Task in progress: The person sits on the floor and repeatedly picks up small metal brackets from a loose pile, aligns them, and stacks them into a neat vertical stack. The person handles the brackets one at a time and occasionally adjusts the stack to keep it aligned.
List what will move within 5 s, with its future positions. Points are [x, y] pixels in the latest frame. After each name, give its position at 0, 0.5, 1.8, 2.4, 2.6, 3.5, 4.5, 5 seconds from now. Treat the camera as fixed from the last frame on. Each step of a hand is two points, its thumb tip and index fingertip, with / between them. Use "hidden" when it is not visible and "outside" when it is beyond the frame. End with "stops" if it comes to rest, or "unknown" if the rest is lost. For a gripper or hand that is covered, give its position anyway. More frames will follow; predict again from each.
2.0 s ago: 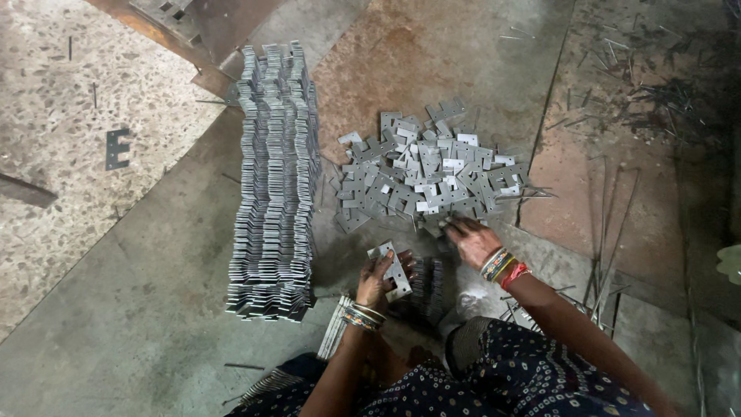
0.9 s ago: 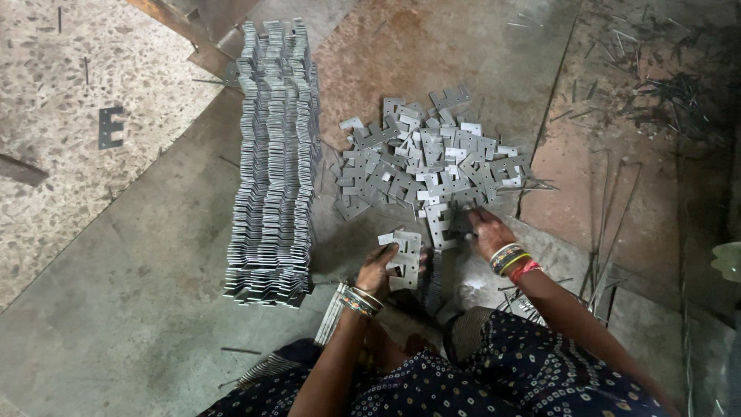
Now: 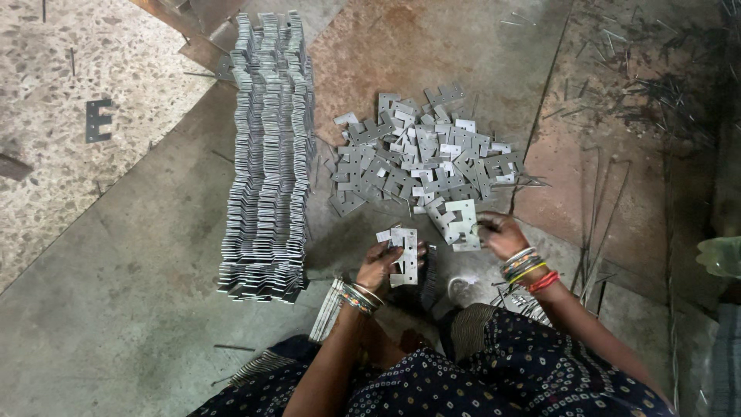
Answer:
bunch of E-shaped metal brackets: [399, 255] [400, 258] [378, 255] [390, 254] [386, 260] [366, 260] [386, 273] [406, 268]
E-shaped metal bracket: [462, 225] [414, 260] hidden hidden hidden hidden hidden hidden
left hand: [402, 249]/[413, 238] [397, 252]/[398, 249] [378, 251]/[381, 243] [367, 237]/[388, 238] [371, 248]/[384, 248] [361, 247]/[371, 241] [381, 262]/[392, 259] [407, 257]/[419, 257]
right hand: [478, 228]/[474, 215] [452, 236]/[456, 216] [442, 195]/[430, 179] [435, 225]/[432, 205] [427, 198]/[434, 178] [412, 211]/[408, 198] [505, 175]/[503, 148] [492, 218]/[494, 189]

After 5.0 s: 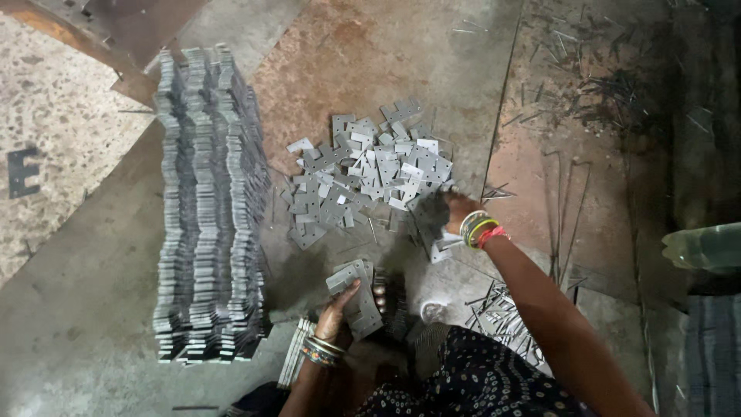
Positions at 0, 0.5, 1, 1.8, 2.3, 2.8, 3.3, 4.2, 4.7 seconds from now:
bunch of E-shaped metal brackets: [357, 297] [355, 299] [358, 302] [366, 310] [361, 309] [365, 310] [368, 309] [362, 309] [361, 314]
left hand: [356, 285]/[370, 282] [351, 286]/[370, 281] [362, 292]/[373, 286] [355, 287]/[379, 289] [348, 287]/[373, 290] [353, 288]/[378, 289] [362, 290]/[378, 286] [350, 289]/[370, 286] [318, 284]/[371, 288]
right hand: [447, 227]/[447, 196] [445, 265]/[442, 240] [440, 280]/[438, 258] [440, 256]/[462, 232] [448, 258]/[477, 230] [452, 254]/[462, 237] [460, 255]/[474, 239] [458, 248]/[479, 230] [466, 252]/[476, 234]

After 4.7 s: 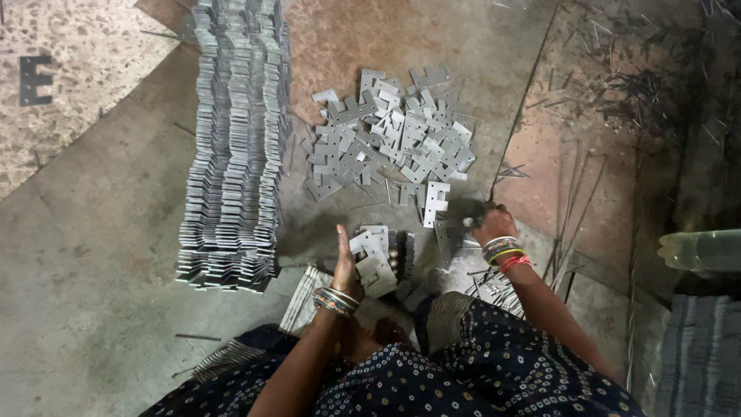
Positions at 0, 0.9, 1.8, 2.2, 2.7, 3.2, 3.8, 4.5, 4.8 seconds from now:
bunch of E-shaped metal brackets: [373, 261] [373, 258] [376, 252] [370, 252] [375, 249] [370, 256] [361, 254] stops
E-shaped metal bracket: [435, 204] [435, 204] [435, 204] [381, 249] hidden hidden hidden hidden hidden
E-shaped metal bracket: hidden hidden hidden hidden hidden [416, 196] [416, 196] [430, 206] [425, 211]
left hand: [336, 227]/[384, 238] [350, 224]/[386, 235] [354, 225]/[387, 234] [341, 229]/[372, 232] [378, 246]/[378, 241] [336, 224]/[370, 227] [354, 235]/[372, 236] [339, 239]/[361, 237] [344, 238]/[368, 240]
right hand: [470, 223]/[481, 208] [479, 216]/[478, 203] [429, 237]/[431, 223] [426, 210]/[453, 186] [429, 228]/[426, 211] [393, 256]/[393, 250] [463, 215]/[468, 205] [426, 220]/[435, 185] [431, 225]/[441, 187]

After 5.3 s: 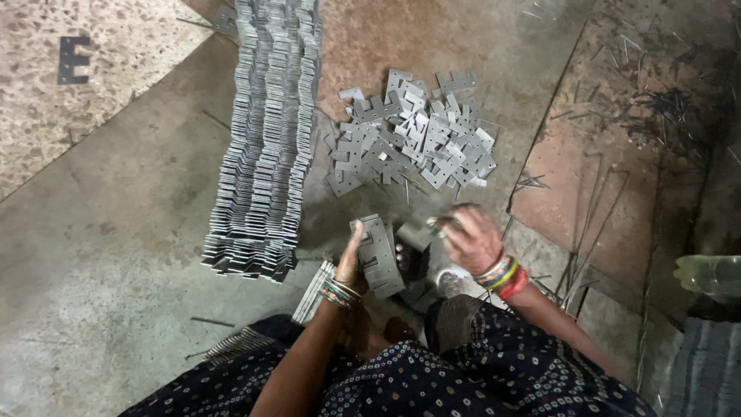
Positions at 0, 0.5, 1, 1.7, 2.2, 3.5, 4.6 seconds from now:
left hand: [356, 224]/[387, 233] [344, 228]/[371, 233] [364, 226]/[389, 234] [352, 231]/[373, 234] [359, 224]/[388, 230] [376, 240]/[383, 234] [380, 241]/[391, 238]
right hand: [443, 226]/[445, 222] [426, 223]/[412, 206] [496, 241]/[504, 228] [449, 177]/[472, 149] [452, 198]/[470, 175] [443, 219]/[434, 203] [457, 228]/[451, 216]

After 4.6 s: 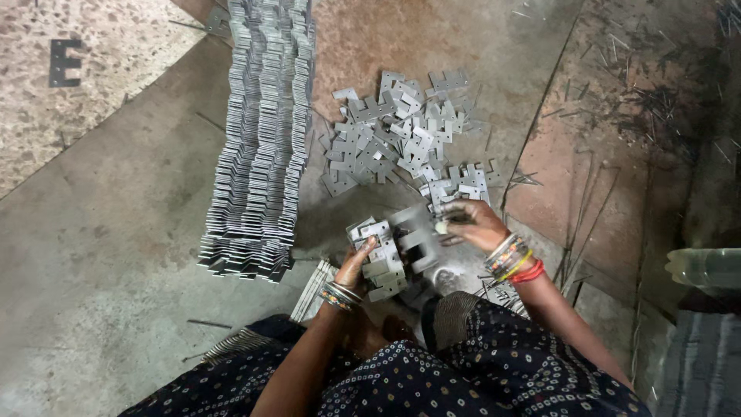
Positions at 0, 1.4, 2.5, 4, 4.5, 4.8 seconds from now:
left hand: [372, 243]/[383, 239] [361, 253]/[369, 248] [360, 240]/[380, 245] [381, 252]/[394, 257] [371, 257]/[381, 253] [371, 259]/[380, 256]
right hand: [449, 227]/[443, 215] [435, 197]/[448, 183] [466, 216]/[487, 201] [465, 214]/[452, 201] [484, 205]/[499, 189] [491, 205]/[498, 200]

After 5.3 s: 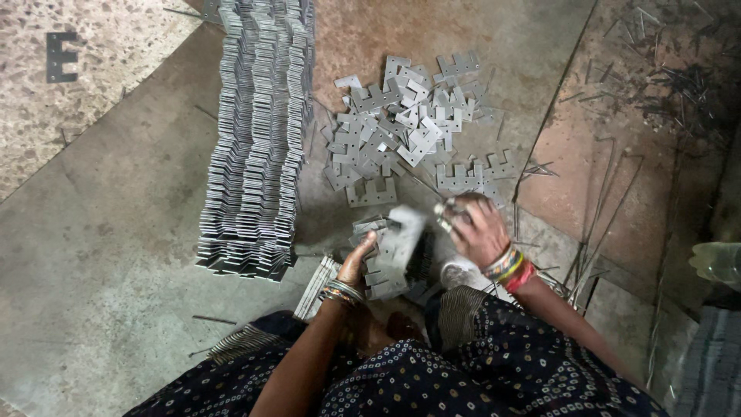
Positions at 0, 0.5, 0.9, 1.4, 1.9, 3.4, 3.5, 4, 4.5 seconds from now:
E-shaped metal bracket: [464, 207] [464, 207] [464, 207] [463, 208] [425, 233] [375, 264] hidden hidden hidden
right hand: [456, 221]/[453, 208] [468, 198]/[461, 168] [459, 189]/[454, 173] [480, 215]/[471, 192] [449, 236]/[446, 221] [464, 208]/[455, 195] [493, 196]/[489, 179] [491, 198]/[485, 170] [464, 210]/[457, 195]

